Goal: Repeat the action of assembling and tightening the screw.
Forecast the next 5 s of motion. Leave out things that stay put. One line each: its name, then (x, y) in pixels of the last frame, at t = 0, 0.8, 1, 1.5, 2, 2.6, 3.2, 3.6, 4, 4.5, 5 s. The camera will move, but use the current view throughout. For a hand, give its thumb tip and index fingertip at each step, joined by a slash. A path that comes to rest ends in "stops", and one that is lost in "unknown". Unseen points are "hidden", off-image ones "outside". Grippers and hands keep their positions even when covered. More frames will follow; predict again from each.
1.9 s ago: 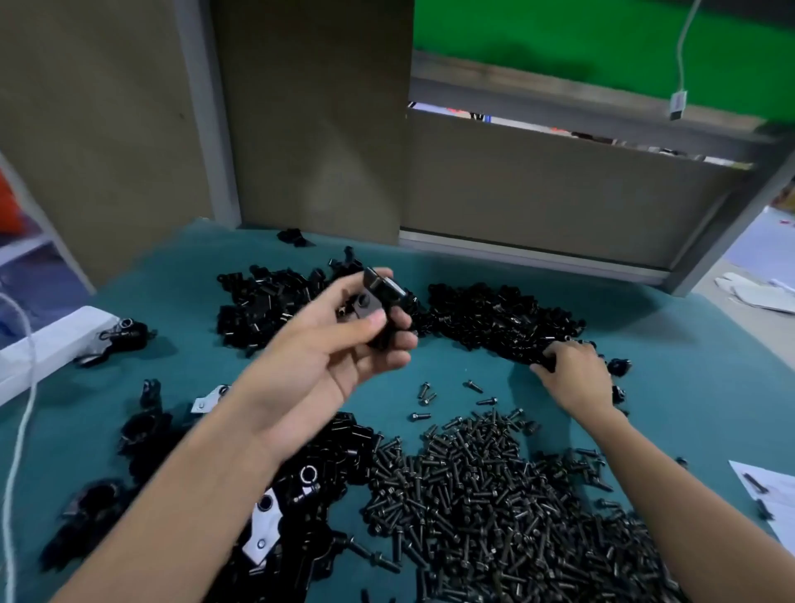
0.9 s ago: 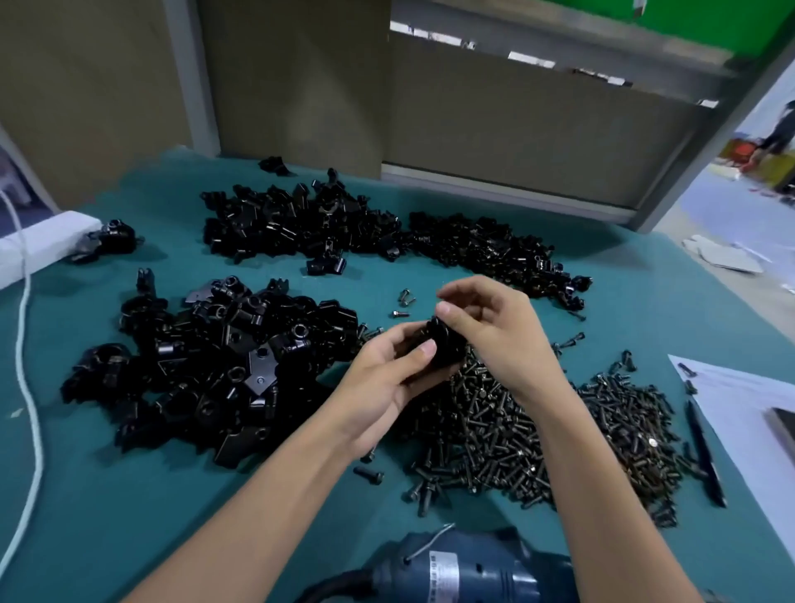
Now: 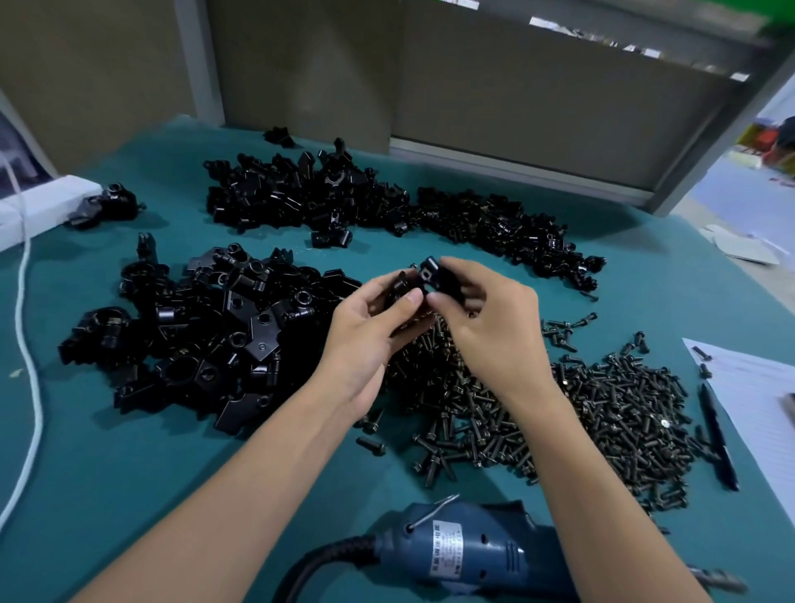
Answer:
black metal mounting bracket: (401, 296) (402, 298) (402, 298) (402, 301) (403, 310) (418, 319) (401, 310) (406, 313) (404, 314) (404, 313) (409, 320)
small black clamp cap: (440, 279) (418, 274) (419, 275) (420, 287) (423, 297) (436, 303) (418, 300) (424, 303) (423, 304) (423, 306) (429, 311)
dark steel screw: hidden hidden hidden hidden hidden (436, 288) (415, 276) (420, 282) (419, 281) (418, 283) (419, 289)
left hand: (417, 295)/(419, 275) (413, 276)/(428, 270) (412, 277)/(426, 271) (410, 284)/(421, 280) (410, 288)/(422, 291) (430, 304)/(434, 294) (411, 293)/(414, 290) (415, 298)/(417, 292) (414, 298)/(415, 293) (414, 299)/(420, 298) (416, 298)/(426, 298)
right hand: (432, 294)/(437, 257) (419, 293)/(422, 256) (420, 292)/(422, 258) (490, 264)/(481, 243) (558, 333)/(538, 331) (442, 284)/(443, 276) (508, 295)/(475, 289) (522, 326)/(493, 336) (494, 380)/(492, 373) (509, 394)/(494, 373) (495, 306)/(476, 307)

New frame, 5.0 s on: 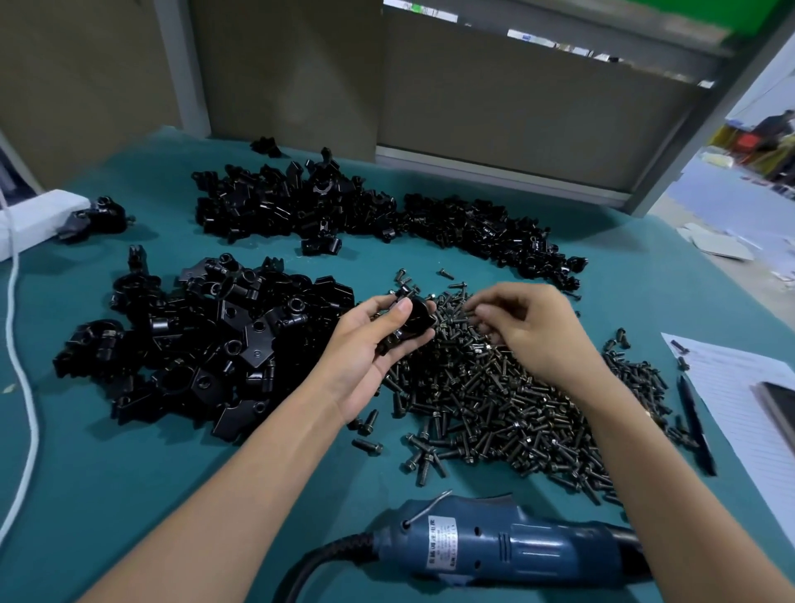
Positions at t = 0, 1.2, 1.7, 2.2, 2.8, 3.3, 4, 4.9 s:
black metal mounting bracket: (400, 323) (391, 317) (392, 316) (384, 315) (395, 317) (396, 319) (399, 323) (408, 338)
small black clamp cap: (419, 315) (408, 307) (405, 308) (398, 305) (407, 307) (408, 309) (410, 313) (419, 328)
dark steel screw: (409, 293) (399, 290) (399, 293) (392, 293) (409, 292) (408, 295) (409, 299) (416, 313)
dark steel screw: (470, 312) (425, 304) (420, 305) hidden hidden hidden hidden hidden
blue corded electric screwdriver: (512, 545) (509, 543) (574, 364) (631, 207) (615, 203) (610, 203) (604, 193) (607, 179)
left hand: (406, 302)/(416, 302) (413, 310)/(411, 297) (428, 330)/(415, 285) (425, 332)/(417, 285) (428, 327)/(421, 285) (429, 334)/(420, 293) (435, 340)/(429, 306) (439, 352)/(433, 317)
right hand: (482, 307)/(464, 309) (456, 599)/(444, 486) unknown

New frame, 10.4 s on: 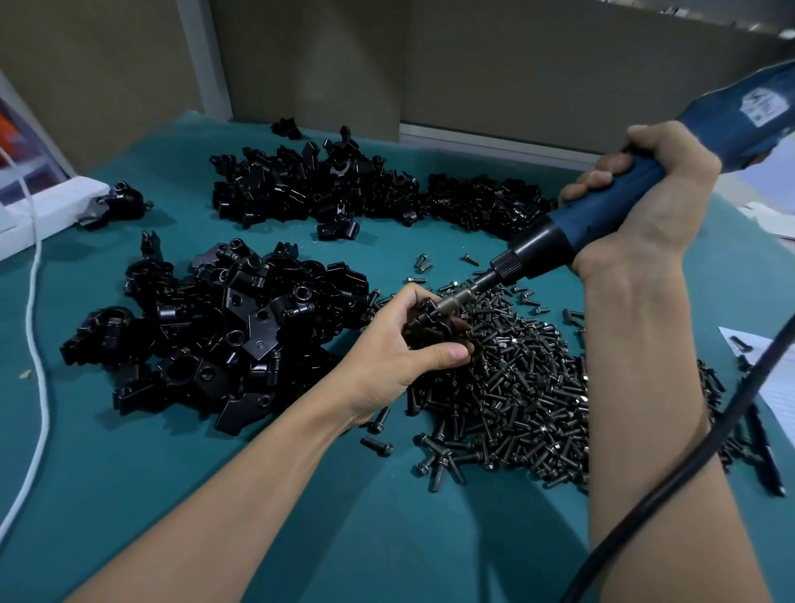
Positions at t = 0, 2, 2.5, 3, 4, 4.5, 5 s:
black metal mounting bracket: (422, 332) (427, 334) (437, 340) hidden hidden (415, 322) (420, 317)
small black clamp cap: (436, 323) (441, 324) (453, 333) hidden hidden (434, 316) (438, 312)
blue corded electric screwdriver: (665, 168) (661, 162) (672, 153) hidden hidden hidden (701, 143)
left hand: (471, 351)/(446, 320) (464, 354)/(451, 321) (477, 358)/(471, 321) unknown
right hand: (613, 136)/(629, 154) (610, 132)/(623, 148) (626, 115)/(634, 129) unknown

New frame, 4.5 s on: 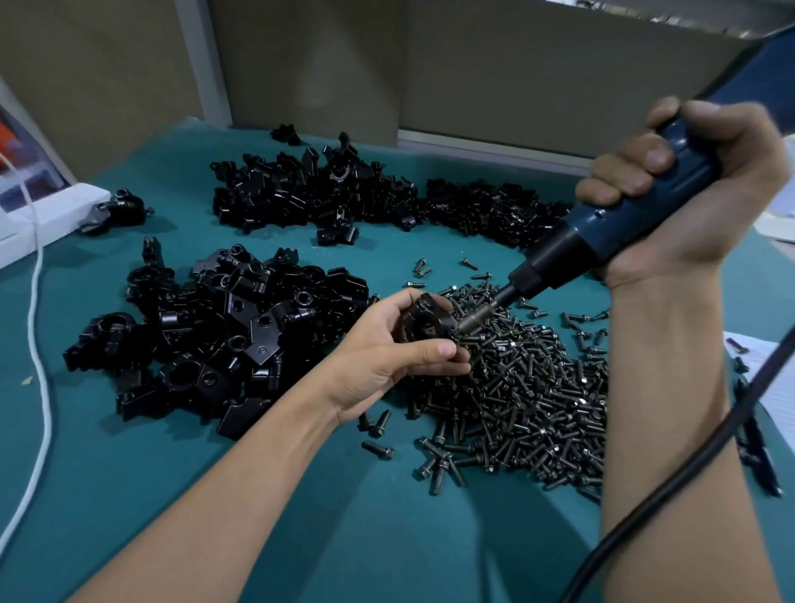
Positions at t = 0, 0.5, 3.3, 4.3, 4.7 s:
black metal mounting bracket: (419, 324) (423, 319) (430, 347) (428, 338) (431, 351)
small black clamp cap: (437, 318) (441, 315) (443, 346) (444, 337) (450, 345)
dark steel screw: (457, 329) (459, 325) (455, 347) (456, 341) (464, 335)
blue corded electric screwdriver: hidden (696, 150) (623, 149) (656, 150) (667, 149)
left hand: (454, 353)/(453, 310) (470, 348)/(453, 303) (499, 369)/(447, 342) (499, 368)/(452, 329) (469, 316)/(455, 319)

